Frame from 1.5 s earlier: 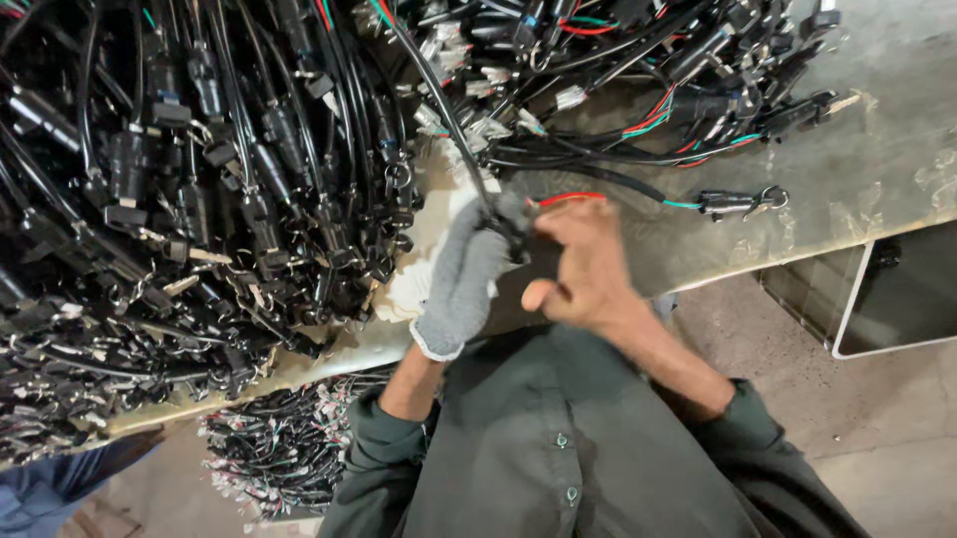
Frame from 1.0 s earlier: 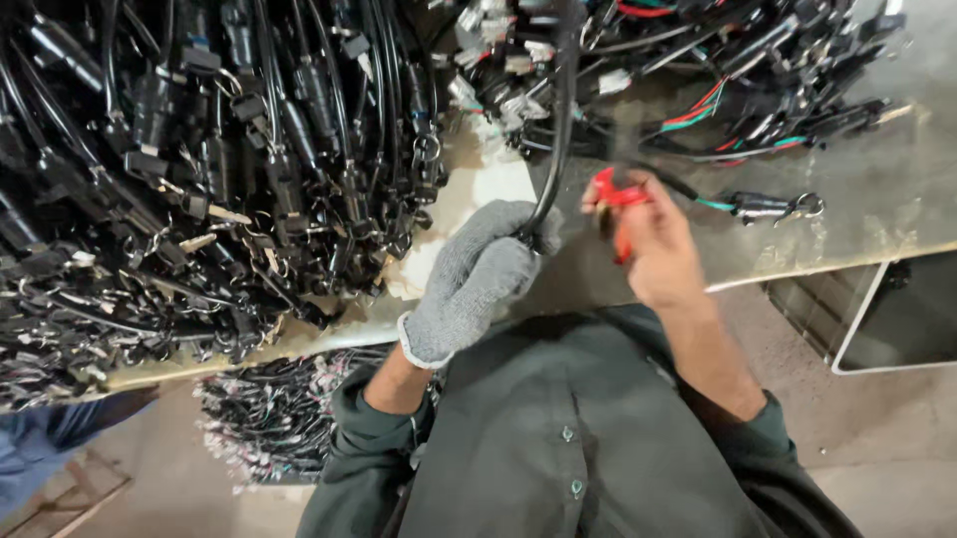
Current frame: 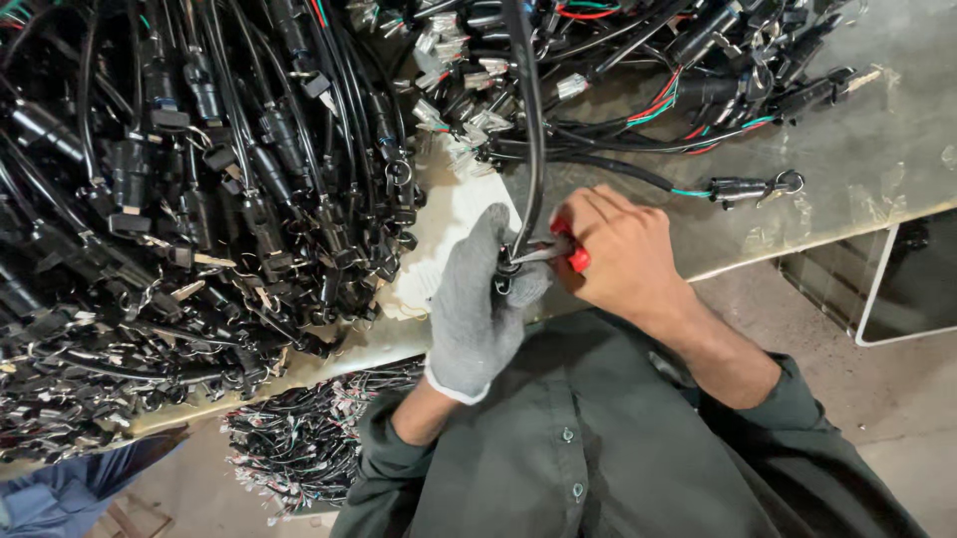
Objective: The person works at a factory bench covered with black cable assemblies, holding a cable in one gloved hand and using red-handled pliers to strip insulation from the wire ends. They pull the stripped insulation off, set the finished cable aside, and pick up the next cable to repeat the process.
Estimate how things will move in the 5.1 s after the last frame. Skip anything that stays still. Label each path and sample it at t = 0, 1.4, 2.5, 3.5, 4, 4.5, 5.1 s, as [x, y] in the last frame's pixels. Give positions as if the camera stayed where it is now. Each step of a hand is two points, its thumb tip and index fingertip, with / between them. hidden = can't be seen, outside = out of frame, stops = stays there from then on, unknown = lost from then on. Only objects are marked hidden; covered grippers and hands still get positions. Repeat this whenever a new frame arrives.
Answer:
red-handled needle-nose pliers: [568, 248] [570, 263] [575, 205] stops
black ignition switch cable: [535, 142] [622, 185] hidden hidden hidden hidden hidden
black ignition switch cable: hidden hidden [737, 276] [486, 197] [704, 292] [489, 174] [396, 232]
left hand: [536, 277]/[493, 213] [543, 309]/[534, 227] [664, 298]/[679, 216] [450, 203]/[487, 198] [652, 327]/[660, 299] [500, 228]/[526, 220] [541, 250]/[479, 151]
right hand: [558, 253]/[566, 228] [544, 266]/[550, 239] outside [520, 256]/[529, 244] [937, 157]/[809, 285] [550, 230]/[524, 188] [556, 239]/[546, 196]

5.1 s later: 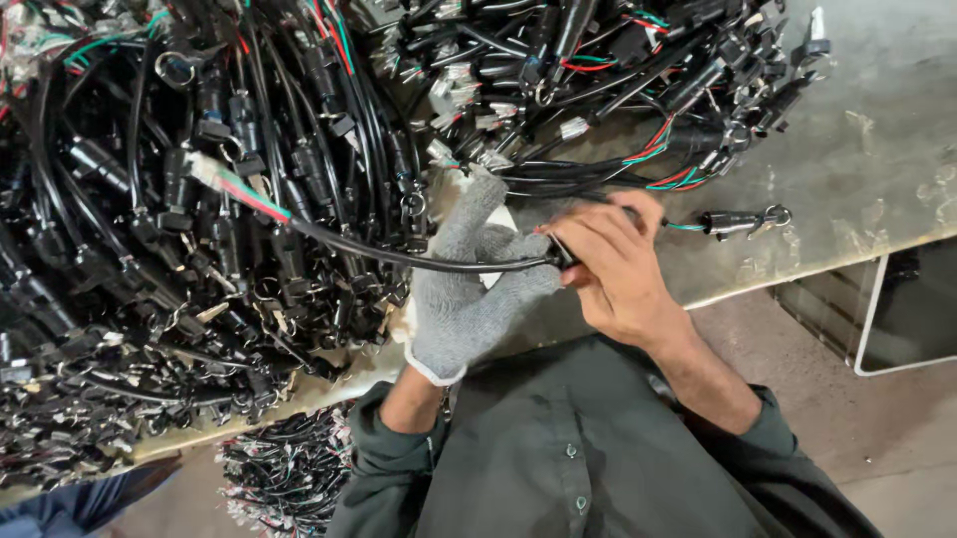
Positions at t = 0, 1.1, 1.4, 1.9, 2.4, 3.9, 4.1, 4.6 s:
red-handled needle-nose pliers: [586, 240] [586, 240] [586, 240] [586, 240] [548, 250] [587, 285] [590, 285] [573, 284]
black ignition switch cable: [411, 262] [431, 214] [425, 312] [460, 165] [525, 162] [599, 188] [608, 191] [612, 201]
left hand: [549, 279]/[491, 187] [541, 288]/[547, 254] [538, 330]/[545, 291] [562, 266]/[573, 228] [516, 268]/[528, 246] [546, 313]/[511, 250] [515, 320]/[514, 253] [516, 337]/[536, 252]
right hand: [563, 269]/[554, 229] [544, 275]/[539, 276] [549, 315]/[543, 321] [591, 240]/[590, 222] [543, 263]/[559, 227] [566, 286]/[582, 266] [577, 296]/[596, 275] [539, 294]/[558, 266]

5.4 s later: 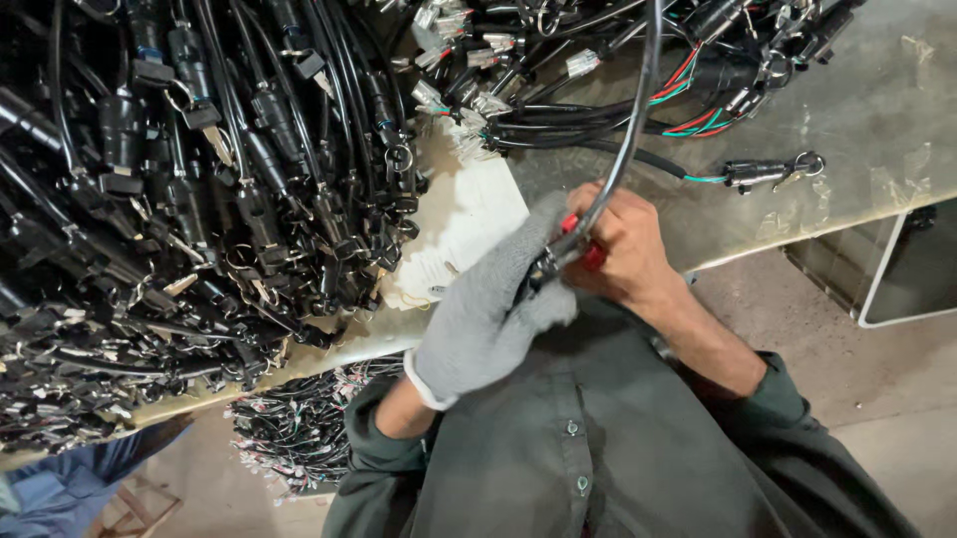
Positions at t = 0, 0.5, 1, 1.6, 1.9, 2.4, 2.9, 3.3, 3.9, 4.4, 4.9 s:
red-handled needle-nose pliers: [580, 242] [567, 244] [587, 259] [560, 213] stops
black ignition switch cable: [628, 149] [610, 142] [636, 168] hidden hidden hidden hidden hidden hidden hidden hidden
black ignition switch cable: hidden hidden hidden hidden [644, 56] [697, 116] [479, 258] [616, 277] [519, 96] [426, 239] [402, 176]
left hand: [558, 297]/[546, 206] [547, 286]/[528, 203] [558, 313]/[560, 230] [157, 281]/[62, 254] [544, 266]/[532, 214] [563, 229]/[576, 201] [337, 226]/[419, 199] [608, 287]/[620, 263] [512, 216]/[554, 199] [559, 254]/[499, 162] [560, 247]/[544, 174]
right hand: [555, 246]/[574, 215] [540, 252]/[552, 226] [532, 249]/[550, 234] [614, 142]/[613, 114] [699, 77]/[693, 80] [673, 185]/[638, 184] [512, 276]/[516, 250] [668, 306]/[646, 266] [600, 187]/[570, 140] [579, 232]/[577, 197] [572, 244]/[566, 197]

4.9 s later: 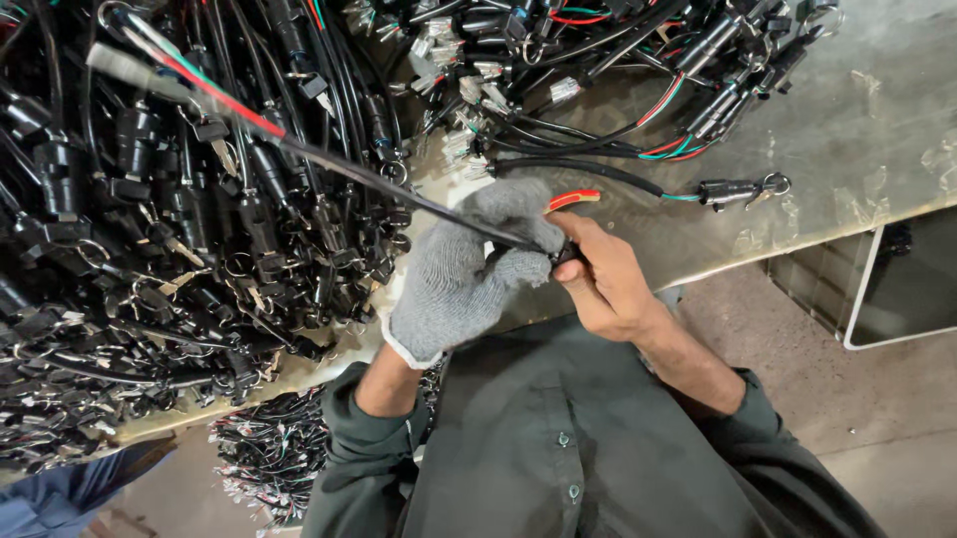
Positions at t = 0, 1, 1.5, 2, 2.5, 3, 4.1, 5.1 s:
red-handled needle-nose pliers: [556, 208] [556, 208] [556, 208] [556, 208] [556, 208] [556, 208] [556, 236] [570, 250]
black ignition switch cable: [396, 191] [421, 173] [426, 156] [435, 170] [424, 297] [452, 126] [599, 162] [553, 153]
left hand: [545, 258]/[530, 190] [534, 255]/[516, 199] [523, 244]/[512, 210] [539, 269]/[522, 196] [527, 332]/[533, 310] [502, 237]/[499, 196] [504, 277]/[503, 216] [507, 279]/[502, 220]
right hand: [558, 258]/[552, 214] [545, 257]/[539, 216] [540, 254]/[532, 216] [546, 260]/[529, 254] [538, 313]/[529, 305] [536, 244]/[539, 203] [519, 240]/[565, 224] [559, 269]/[573, 247]

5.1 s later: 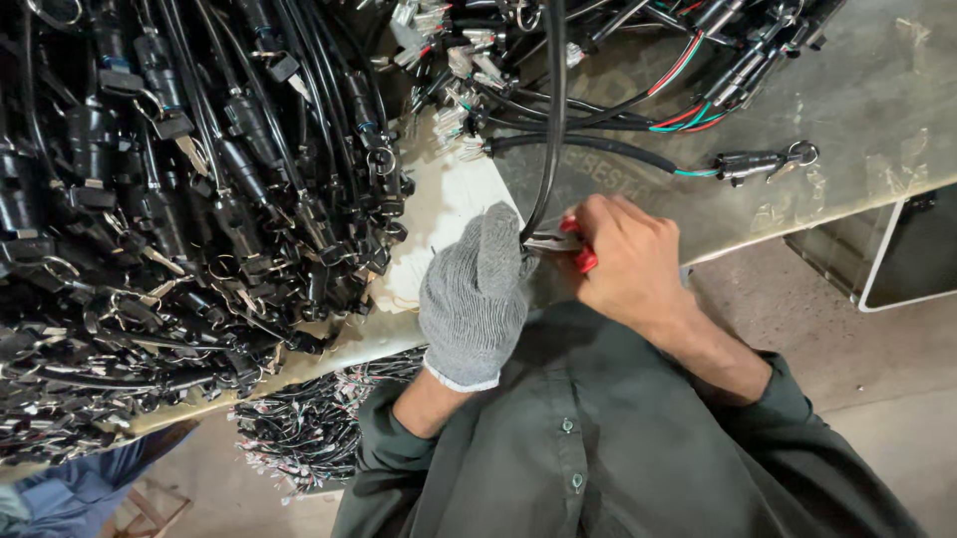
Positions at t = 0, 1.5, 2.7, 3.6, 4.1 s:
red-handled needle-nose pliers: [576, 244] [549, 219] stops
black ignition switch cable: [555, 127] hidden [86, 78] stops
black ignition switch cable: hidden hidden [490, 245] [472, 130] [389, 261]
left hand: [509, 265]/[501, 205] [111, 272]/outside [437, 273]/[490, 254] [463, 227]/[500, 206] [518, 267]/[486, 208]
right hand: [564, 251]/[578, 227] [616, 140]/[623, 110] [514, 268]/[515, 247] [572, 199]/[559, 177] [549, 236]/[537, 202]

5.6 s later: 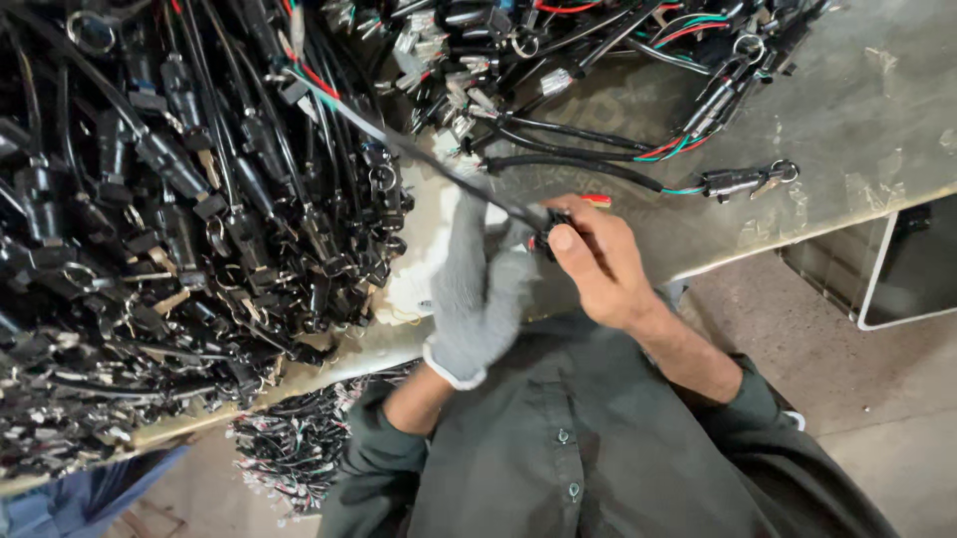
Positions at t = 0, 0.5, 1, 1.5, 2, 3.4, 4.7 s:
red-handled needle-nose pliers: [576, 209] [576, 209] [576, 209] [531, 236] [544, 260] [550, 274] [549, 260]
black ignition switch cable: [441, 170] [443, 187] [481, 154] [437, 111] [583, 156] [572, 158] [590, 156]
left hand: [532, 249]/[483, 183] [538, 267]/[550, 219] [533, 253]/[550, 240] [469, 244]/[480, 217] [485, 294]/[493, 239] [534, 296]/[503, 244] [535, 291]/[509, 212]
right hand: [554, 233]/[537, 219] [547, 245]/[549, 248] [544, 252]/[526, 219] [537, 244]/[537, 194] [553, 257]/[544, 243] [562, 274]/[570, 252] [558, 264]/[569, 232]

